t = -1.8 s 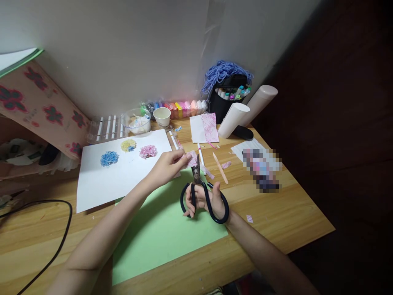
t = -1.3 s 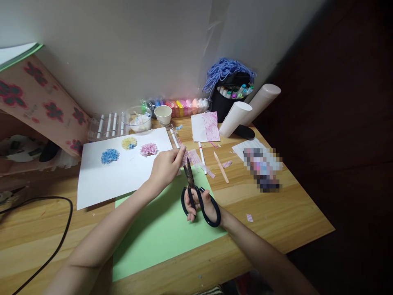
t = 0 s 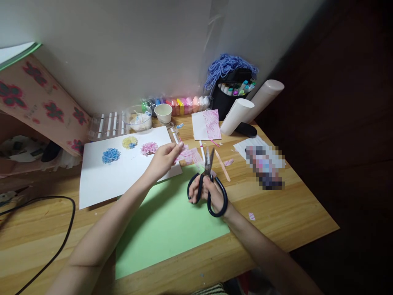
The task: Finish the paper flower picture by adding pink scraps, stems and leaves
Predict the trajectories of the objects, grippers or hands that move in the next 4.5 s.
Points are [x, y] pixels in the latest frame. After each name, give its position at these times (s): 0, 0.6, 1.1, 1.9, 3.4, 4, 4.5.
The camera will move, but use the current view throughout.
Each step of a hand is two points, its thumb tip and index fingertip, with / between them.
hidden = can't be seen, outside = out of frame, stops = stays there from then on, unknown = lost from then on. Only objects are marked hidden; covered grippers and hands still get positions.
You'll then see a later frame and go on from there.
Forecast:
black-handled scissors: [208, 180] [221, 169] [201, 190] [198, 187] [199, 185] [200, 184] [198, 187]
left hand: [186, 143]/[176, 157] [191, 150]/[181, 164] [183, 144]/[178, 156] [185, 147]/[181, 158] [190, 151]/[180, 162] stops
right hand: [205, 175]/[197, 185] [203, 170]/[211, 171] [217, 185]/[191, 202] [217, 184]/[192, 197] [217, 184]/[192, 193] [200, 186]/[194, 192] [217, 181]/[191, 197]

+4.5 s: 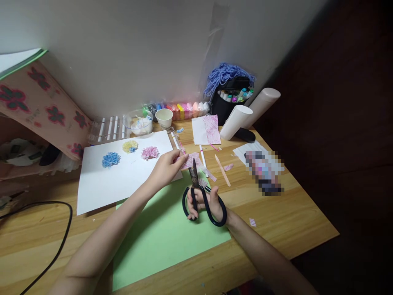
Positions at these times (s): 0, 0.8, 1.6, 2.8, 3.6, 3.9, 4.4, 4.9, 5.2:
black-handled scissors: [200, 193] [201, 189] [205, 189] [220, 177] [204, 194] stops
pink-colored paper scrap: [188, 161] [191, 162] [182, 157] [202, 177] [187, 159] [192, 162] stops
left hand: [189, 154]/[180, 165] [192, 157]/[183, 168] [183, 151]/[177, 163] [205, 171]/[193, 182] [186, 151]/[179, 163] [193, 157]/[183, 168] [192, 157]/[185, 167] [194, 158]/[183, 169] [195, 159]/[184, 169]
right hand: [218, 186]/[192, 202] [209, 192]/[195, 198] [218, 167]/[195, 196] [206, 175]/[205, 176] [220, 190]/[195, 204] [223, 187]/[197, 200] [208, 193]/[196, 202] [227, 190]/[197, 202] [218, 194]/[197, 201]

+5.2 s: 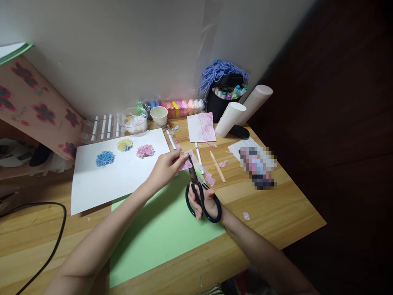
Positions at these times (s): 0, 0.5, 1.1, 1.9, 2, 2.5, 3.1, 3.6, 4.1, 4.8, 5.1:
black-handled scissors: [198, 189] [199, 189] [214, 176] [199, 189] [199, 190] [207, 185] [197, 191] [198, 191] [196, 191] [198, 189] [199, 183]
pink-colored paper scrap: [187, 161] [187, 162] [196, 174] [184, 153] [185, 153] [185, 164] [186, 159] [186, 160] [186, 159] [187, 163] [188, 163]
left hand: [189, 156]/[179, 166] [191, 157]/[179, 168] [199, 167]/[188, 178] [183, 151]/[179, 156] [184, 153]/[182, 157] [190, 162]/[185, 169] [188, 157]/[182, 164] [188, 158]/[183, 166] [188, 158]/[185, 165] [189, 163]/[184, 170] [190, 162]/[185, 170]
right hand: [212, 190]/[192, 198] [217, 187]/[192, 198] [198, 175]/[200, 175] [214, 180]/[185, 198] [217, 182]/[185, 200] [230, 184]/[193, 190] [214, 189]/[187, 201] [209, 193]/[190, 200] [205, 193]/[189, 200] [204, 190]/[190, 198] [204, 171]/[189, 188]

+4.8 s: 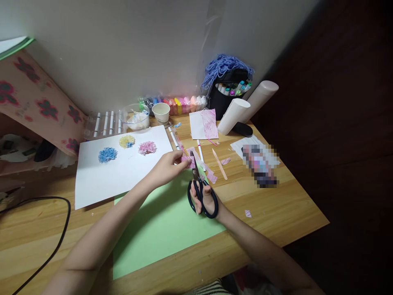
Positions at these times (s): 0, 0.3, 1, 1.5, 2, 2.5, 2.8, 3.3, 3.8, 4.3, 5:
black-handled scissors: [200, 186] [201, 180] [212, 173] [198, 187] [198, 188] [197, 187] [197, 188] [199, 186] [198, 185] [216, 174] [204, 180]
pink-colored paper scrap: [189, 160] [190, 160] [196, 162] [187, 152] [190, 155] [189, 154] [189, 155] [191, 155] [189, 156] [202, 166] [192, 154]
left hand: [191, 159]/[186, 167] [193, 159]/[187, 167] [195, 159]/[191, 168] [185, 148]/[182, 157] [191, 154]/[186, 163] [191, 153]/[187, 162] [191, 154]/[186, 164] [192, 156]/[187, 165] [190, 153]/[187, 162] [202, 163]/[201, 166] [192, 153]/[189, 156]
right hand: [207, 187]/[192, 194] [206, 168]/[191, 185] [212, 164]/[198, 174] [213, 186]/[190, 195] [211, 187]/[191, 195] [197, 191]/[190, 195] [207, 190]/[190, 195] [203, 190]/[191, 194] [214, 175]/[190, 194] [204, 170]/[202, 171] [213, 171]/[191, 183]

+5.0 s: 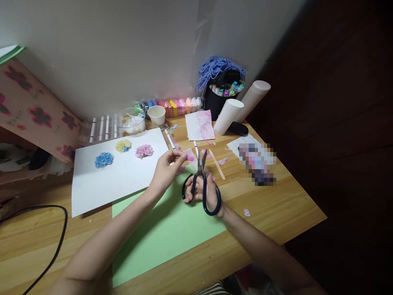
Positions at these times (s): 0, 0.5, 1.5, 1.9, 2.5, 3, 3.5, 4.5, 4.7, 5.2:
black-handled scissors: [201, 181] [193, 189] [195, 185] [211, 174] [207, 176] [211, 173] [199, 182] [194, 186] [195, 186] [206, 178]
pink-colored paper scrap: hidden hidden hidden hidden [190, 165] [195, 169] [189, 156] [188, 157] [186, 158] hidden
left hand: [188, 155]/[186, 158] [188, 158]/[187, 161] [184, 158]/[184, 160] [186, 170]/[186, 168] [193, 165]/[188, 165] [199, 170]/[196, 163] [190, 157]/[187, 159] [188, 157]/[186, 160] [187, 158]/[185, 160] [181, 167]/[178, 165]
right hand: [210, 172]/[189, 185] [201, 186]/[180, 195] [206, 170]/[186, 193] [225, 162]/[202, 178] [217, 166]/[197, 182] [197, 171]/[200, 174] [202, 172]/[189, 184] [194, 186]/[188, 195] [196, 181]/[188, 192] [218, 161]/[199, 186]

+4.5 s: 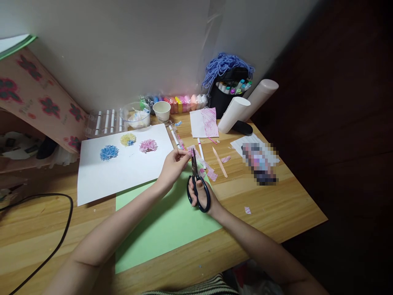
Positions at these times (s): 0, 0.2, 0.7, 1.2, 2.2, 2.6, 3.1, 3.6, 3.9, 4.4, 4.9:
black-handled scissors: [197, 181] [198, 181] [209, 173] [215, 166] [219, 167] [220, 166] [200, 184] [199, 184] [198, 183] [198, 181] [215, 168]
pink-colored paper scrap: hidden hidden hidden [191, 164] [200, 168] [201, 167] [192, 151] [192, 152] [192, 152] [189, 153] [199, 172]
left hand: [193, 153]/[190, 156] [191, 153]/[188, 156] [184, 162]/[181, 161] [193, 162]/[189, 162] [199, 165]/[195, 167] [201, 167]/[196, 172] [193, 151]/[186, 156] [197, 157]/[191, 161] [196, 156]/[190, 160] [194, 153]/[187, 158] [199, 171]/[194, 176]
right hand: [198, 180]/[190, 190] [200, 176]/[190, 187] [222, 157]/[202, 182] [209, 161]/[203, 170] [205, 166]/[208, 168] [205, 166]/[208, 168] [210, 180]/[193, 190] [202, 186]/[192, 192] [195, 185]/[191, 190] [204, 167]/[190, 187] [199, 167]/[202, 171]

